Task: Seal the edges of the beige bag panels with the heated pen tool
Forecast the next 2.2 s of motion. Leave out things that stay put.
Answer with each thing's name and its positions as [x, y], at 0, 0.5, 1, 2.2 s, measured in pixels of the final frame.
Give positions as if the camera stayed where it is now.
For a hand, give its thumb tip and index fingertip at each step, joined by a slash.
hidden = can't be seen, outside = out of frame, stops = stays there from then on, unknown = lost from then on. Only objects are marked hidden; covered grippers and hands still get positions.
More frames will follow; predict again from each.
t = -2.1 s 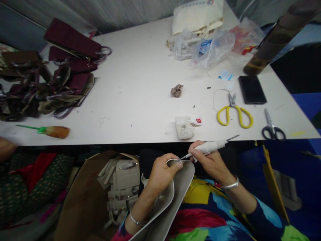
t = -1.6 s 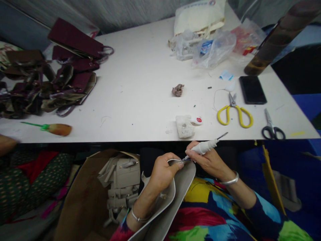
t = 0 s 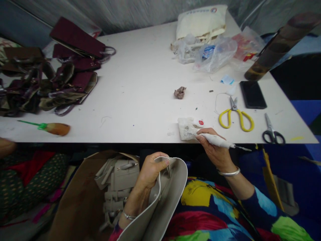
beige bag: [161, 201] [162, 206] [162, 207] [160, 222]
white heated pen tool: [217, 141] [204, 149] [197, 150] [192, 184]
left hand: [172, 161]/[168, 160] [175, 164]/[171, 163] [175, 164]/[172, 163] [171, 170]/[170, 170]
right hand: [198, 136]/[198, 135] [184, 154]/[184, 156] [180, 155]/[180, 156] [174, 175]/[176, 173]

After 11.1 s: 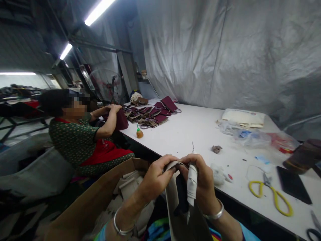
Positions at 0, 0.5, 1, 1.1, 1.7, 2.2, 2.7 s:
beige bag: [181, 206] [181, 212] [188, 203] [188, 202] [208, 203] stops
white heated pen tool: [192, 184] [202, 193] [287, 204] [278, 204] [246, 185] [244, 185] [241, 184]
left hand: [177, 167]/[182, 163] [168, 155]/[166, 155] unknown
right hand: [181, 165]/[183, 163] [185, 165]/[188, 164] [263, 181]/[249, 180] [256, 183]/[248, 184] [230, 174]/[229, 176] [227, 175]/[227, 176] [226, 174]/[226, 176]

